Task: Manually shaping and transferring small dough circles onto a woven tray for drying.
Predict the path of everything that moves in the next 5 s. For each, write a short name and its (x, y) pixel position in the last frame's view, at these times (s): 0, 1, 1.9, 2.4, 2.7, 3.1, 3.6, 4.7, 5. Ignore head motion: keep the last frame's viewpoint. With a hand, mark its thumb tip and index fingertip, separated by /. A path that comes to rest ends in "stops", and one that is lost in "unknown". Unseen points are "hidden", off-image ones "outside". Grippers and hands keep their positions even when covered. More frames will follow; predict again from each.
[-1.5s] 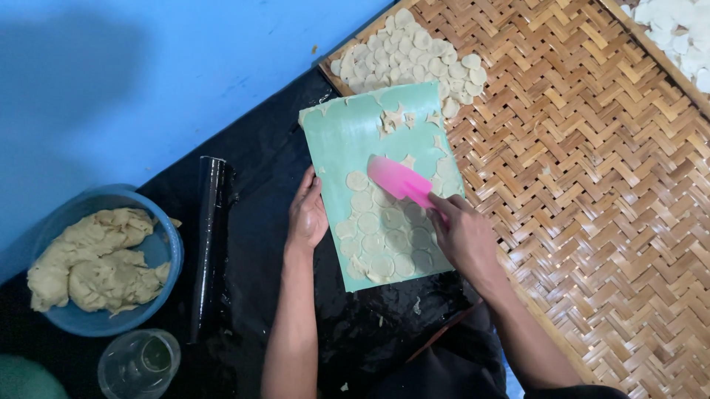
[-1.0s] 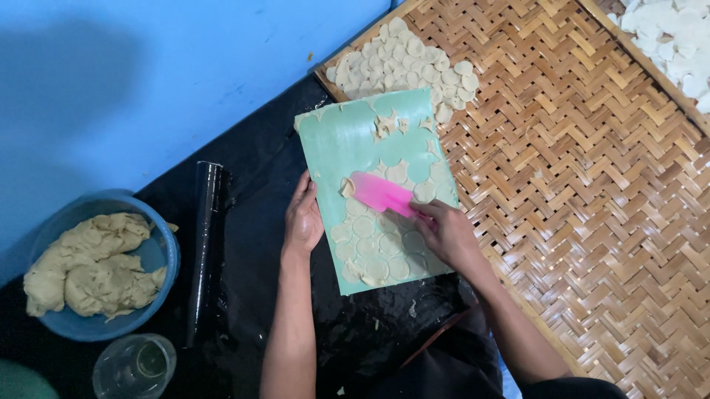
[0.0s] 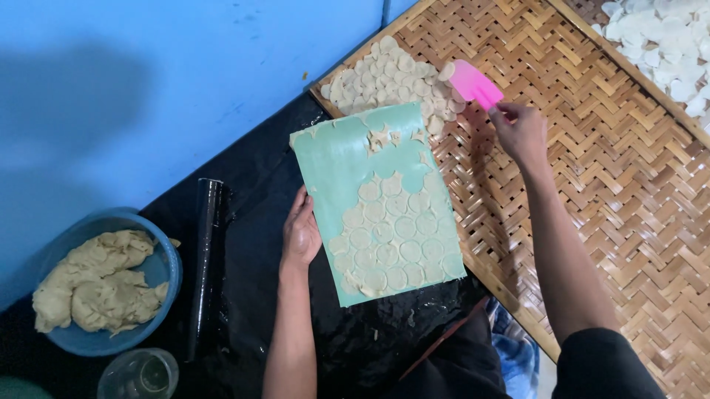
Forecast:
pink spatula: (478, 88) (429, 176) (428, 165) (417, 204) (419, 204) (410, 206) (460, 133) (469, 73) (477, 69)
small dough circle: (369, 192) (369, 192) (369, 192) (369, 192) (369, 192) (372, 192) (428, 109) (441, 62) (448, 60)
right hand: (494, 108)/(500, 104) (450, 207)/(453, 190) (441, 195)/(448, 182) (436, 235)/(440, 221) (436, 233)/(440, 219) (430, 233)/(431, 219) (474, 164)/(476, 154) (488, 97)/(484, 78) (492, 101)/(494, 84)

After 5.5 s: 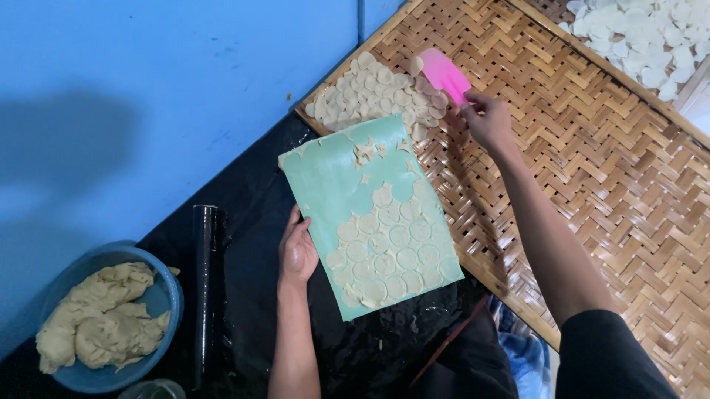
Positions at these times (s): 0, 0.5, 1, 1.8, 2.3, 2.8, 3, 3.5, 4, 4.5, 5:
pink spatula: (448, 78) (442, 77) (431, 184) (420, 160) (419, 163) (427, 175) (432, 192) (424, 193) (415, 183) (441, 77) (430, 70)
small dough circle: (382, 196) (382, 196) (382, 196) (382, 196) (382, 196) (382, 196) (382, 196) (382, 196) (380, 171) (410, 64) (403, 65)
right hand: (464, 106)/(464, 97) (467, 106)/(459, 83) (458, 214)/(456, 195) (446, 193)/(441, 170) (447, 191)/(440, 173) (448, 201)/(449, 184) (454, 214)/(456, 201) (444, 214)/(444, 200) (447, 209)/(440, 197) (457, 100)/(461, 92) (460, 84)/(445, 70)

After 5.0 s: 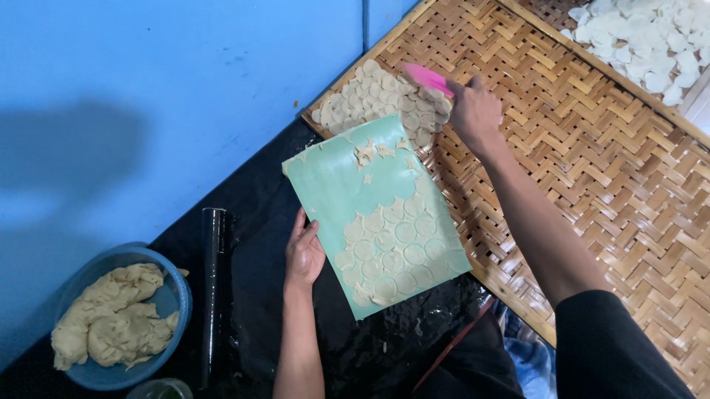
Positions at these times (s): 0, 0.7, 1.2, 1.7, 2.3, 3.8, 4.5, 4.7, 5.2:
pink spatula: (433, 81) (435, 141) (415, 218) (394, 213) (403, 206) (391, 233) (405, 187) (434, 126) (427, 78)
small dough circle: (354, 233) (354, 233) (354, 233) (354, 233) (354, 233) (354, 228) (369, 173) (407, 105) (398, 71)
right hand: (462, 95)/(447, 81) (457, 173)/(458, 154) (442, 242)/(439, 228) (427, 231)/(416, 218) (430, 230)/(427, 217) (420, 253)/(414, 239) (433, 216)/(429, 205) (453, 157)/(452, 148) (441, 96)/(444, 89)

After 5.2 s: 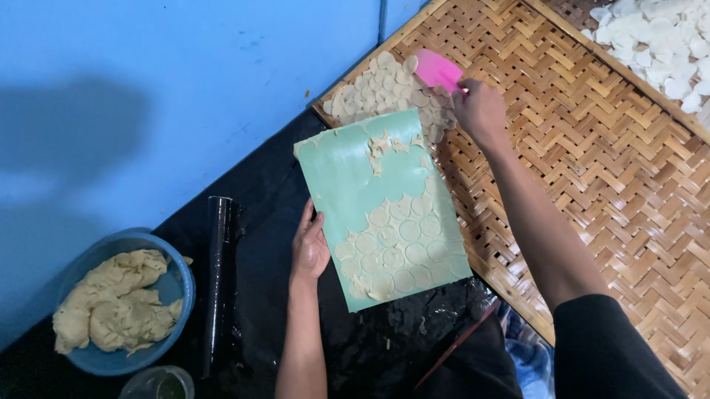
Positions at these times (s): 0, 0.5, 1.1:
pink spatula: (442, 73) (438, 68) (443, 188)
right hand: (455, 92)/(458, 86) (469, 96)/(452, 75) (465, 223)/(469, 203)

